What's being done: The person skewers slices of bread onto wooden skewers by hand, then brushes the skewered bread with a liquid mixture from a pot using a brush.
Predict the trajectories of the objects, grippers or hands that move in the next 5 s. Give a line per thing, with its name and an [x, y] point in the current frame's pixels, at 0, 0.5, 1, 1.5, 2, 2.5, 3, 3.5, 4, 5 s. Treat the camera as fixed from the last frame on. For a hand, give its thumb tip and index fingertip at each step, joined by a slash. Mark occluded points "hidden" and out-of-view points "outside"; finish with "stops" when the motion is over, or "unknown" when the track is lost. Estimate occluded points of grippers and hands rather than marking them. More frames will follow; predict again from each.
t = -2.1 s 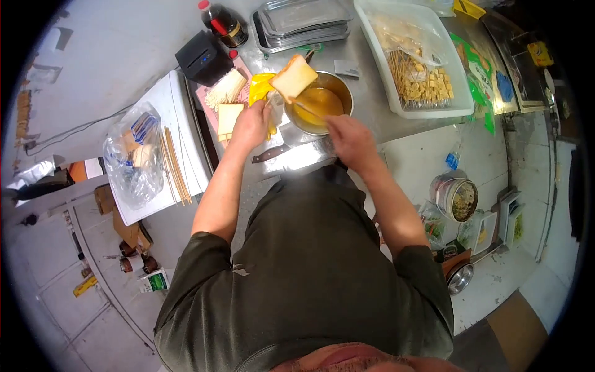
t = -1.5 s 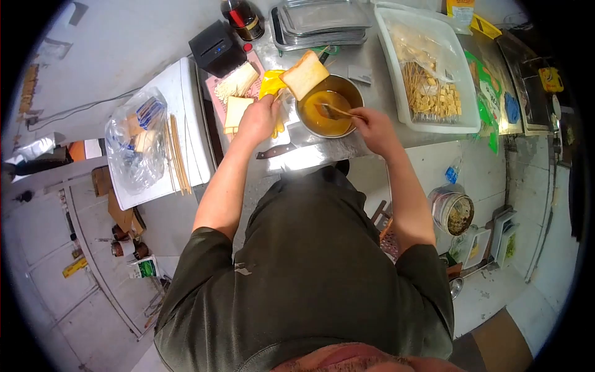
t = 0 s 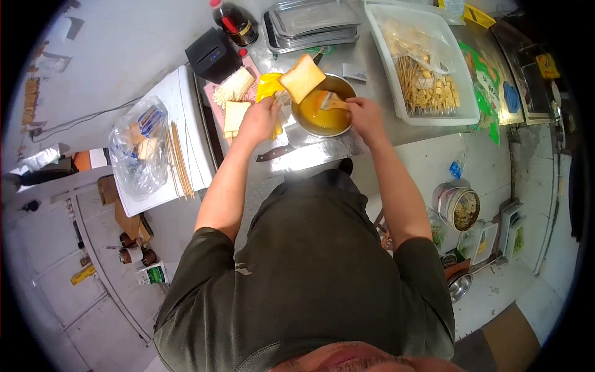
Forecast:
bread slice on wooden skewers: [302, 78] [328, 78] [320, 80] [303, 75] [306, 78] [317, 85] [314, 85] [312, 86] [312, 83] [293, 73]
wooden-handled basting brush: [334, 102] [334, 99] [344, 104] [339, 110] [343, 103] [345, 93] [350, 99] [347, 87] [341, 92] [321, 108]
left hand: [279, 104]/[274, 106] [302, 106]/[296, 110] [295, 105]/[289, 108] [280, 103]/[276, 105] [282, 106]/[276, 110] [291, 111]/[287, 112] [288, 110]/[284, 110] [287, 111]/[282, 112] [278, 112]/[278, 111] [274, 106]/[272, 112]
right hand: [349, 102]/[347, 102] [352, 116]/[348, 112] [362, 119]/[358, 116] [354, 110]/[353, 110] [364, 110]/[361, 109] [366, 108]/[362, 104] [371, 109]/[366, 107] [370, 102]/[365, 99] [367, 106]/[363, 103] [329, 111]/[330, 113]

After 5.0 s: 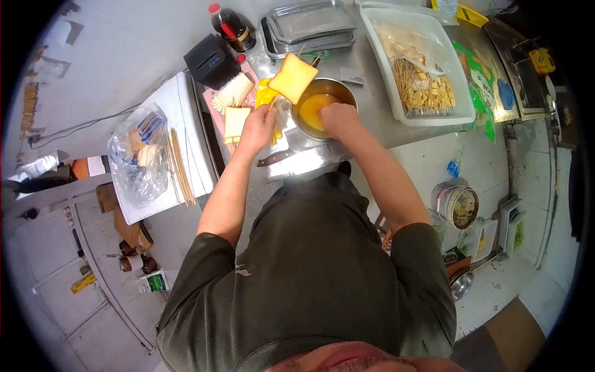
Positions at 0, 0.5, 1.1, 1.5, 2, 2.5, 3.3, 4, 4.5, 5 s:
bread slice on wooden skewers: [293, 78] [308, 85] [313, 82] [315, 80] [307, 81] [305, 84] [305, 76] [309, 76] [286, 42] [301, 11]
wooden-handled basting brush: [321, 112] [338, 96] [320, 105] [325, 105] [338, 110] [328, 100] [347, 108] [309, 106] [339, 97] [359, 80]
left hand: [275, 111]/[273, 117] [287, 114]/[283, 119] [292, 109]/[288, 111] [294, 111]/[291, 114] [288, 111]/[284, 116] [285, 114]/[280, 117] [284, 109]/[279, 110] [290, 109]/[284, 112] [282, 77]/[283, 86] [306, 28]/[308, 30]
right hand: [328, 115]/[329, 117] [351, 118]/[347, 108] [337, 124]/[333, 112] [343, 120]/[340, 117] [356, 122]/[352, 123] [342, 120]/[338, 113] [366, 123]/[363, 120] [327, 121]/[328, 115] [361, 114]/[357, 111] [382, 92]/[378, 91]

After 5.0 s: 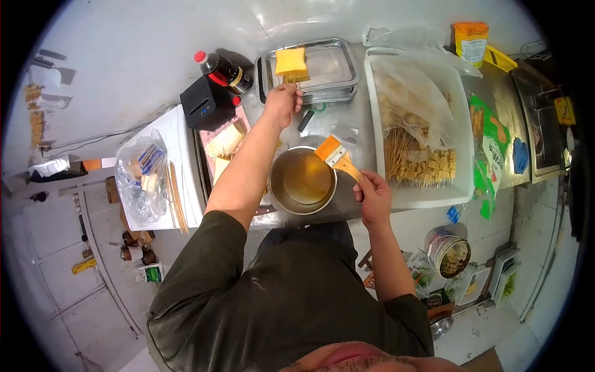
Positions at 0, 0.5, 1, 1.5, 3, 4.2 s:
bread slice on wooden skewers: [291, 63] [283, 60] [279, 59] [279, 68] stops
bread slice on wooden skewers: [220, 168] [220, 168] [220, 168] [220, 168] [231, 167] [238, 157]
wooden-handled basting brush: [339, 159] [344, 156] [344, 153] [325, 159] [300, 173] [305, 177]
left hand: [295, 85]/[298, 88] [290, 81]/[293, 85] [288, 84]/[279, 82] [283, 106]/[274, 96] [225, 204]/[221, 200] [239, 200]/[244, 203]
right hand: [361, 177]/[358, 173] [368, 172]/[365, 168] [368, 171]/[365, 167] [347, 176]/[345, 171] [312, 174]/[315, 172] [312, 174]/[315, 173]

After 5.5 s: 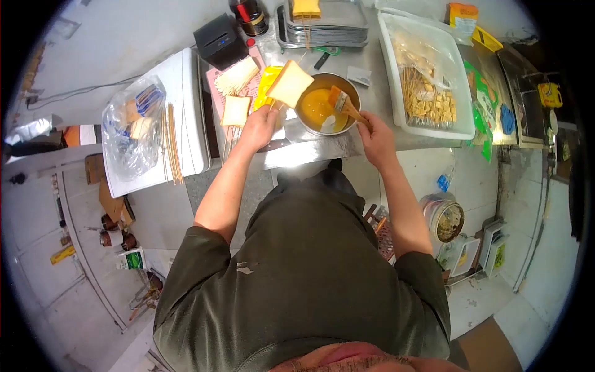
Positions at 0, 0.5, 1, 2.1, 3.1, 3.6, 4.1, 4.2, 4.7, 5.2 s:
bread slice on wooden skewers: [290, 84] [316, 90] [305, 79] [326, 79] [314, 77] [329, 79] [321, 75] [316, 75] [313, 76] [321, 83]
left hand: [276, 111]/[273, 116] [295, 112]/[288, 116] [286, 98]/[278, 105] [302, 97]/[296, 100] [295, 96]/[287, 104] [308, 98]/[299, 105] [301, 96]/[293, 102] [296, 96]/[290, 102] [293, 99]/[288, 103] [300, 104]/[292, 110]
right hand: [361, 125]/[362, 116] [361, 125]/[362, 120] [348, 117]/[348, 114] [368, 115]/[366, 110] [363, 117]/[359, 117] [362, 121]/[358, 118] [364, 120]/[363, 118] [356, 114]/[357, 112] [367, 111]/[365, 111] [367, 109]/[365, 108]

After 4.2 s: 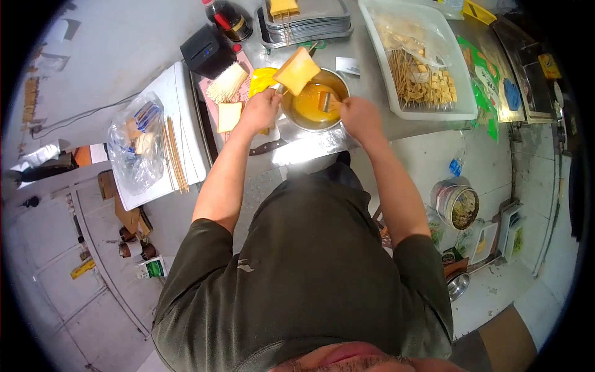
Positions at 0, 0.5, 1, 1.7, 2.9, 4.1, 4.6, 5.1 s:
bread slice on wooden skewers: [297, 72] [294, 74] [303, 80] [306, 88] [293, 78] [294, 67] [285, 70] [292, 75]
wooden-handled basting brush: [332, 103] [334, 94] [333, 89] [326, 76] [334, 82] [318, 87] [318, 92] [330, 98]
left hand: [280, 96]/[277, 102] [278, 99]/[274, 104] [286, 104]/[279, 111] [289, 104]/[282, 112] [277, 102]/[272, 110] [279, 96]/[279, 103] [269, 103]/[257, 96] [275, 104]/[269, 105]
right hand: [344, 105]/[346, 103] [354, 101]/[354, 101] [354, 100]/[352, 98] [349, 91]/[344, 91] [350, 96]/[350, 91] [339, 103]/[336, 100] [309, 107]/[311, 108] [354, 114]/[354, 105]

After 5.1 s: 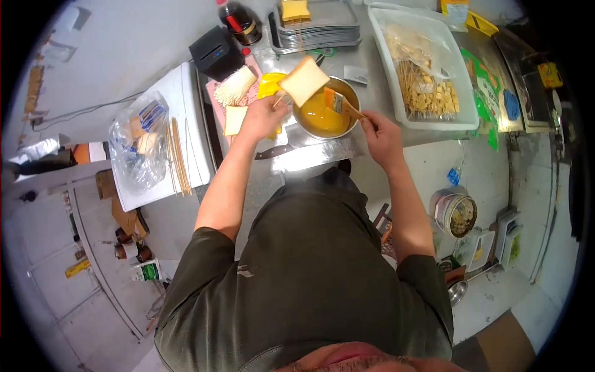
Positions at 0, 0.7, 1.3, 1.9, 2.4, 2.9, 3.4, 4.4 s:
bread slice on wooden skewers: [304, 81] [301, 74] [303, 73] [316, 78] [302, 76] [314, 77] [324, 82] [327, 80]
wooden-handled basting brush: [342, 105] [336, 108] [337, 103] [336, 96] [325, 109] [341, 94] [340, 96] [334, 97]
left hand: [287, 109]/[280, 110] [286, 96]/[279, 102] [284, 94]/[277, 99] [296, 97]/[289, 100] [284, 96]/[278, 102] [295, 98]/[290, 103] [305, 101]/[297, 104] [310, 100]/[301, 104]
right hand: [365, 122]/[364, 113] [354, 121]/[351, 116] [358, 108]/[356, 104] [363, 105]/[361, 100] [331, 107]/[336, 110] [361, 109]/[357, 107] [358, 115]/[352, 113] [352, 112]/[348, 113]

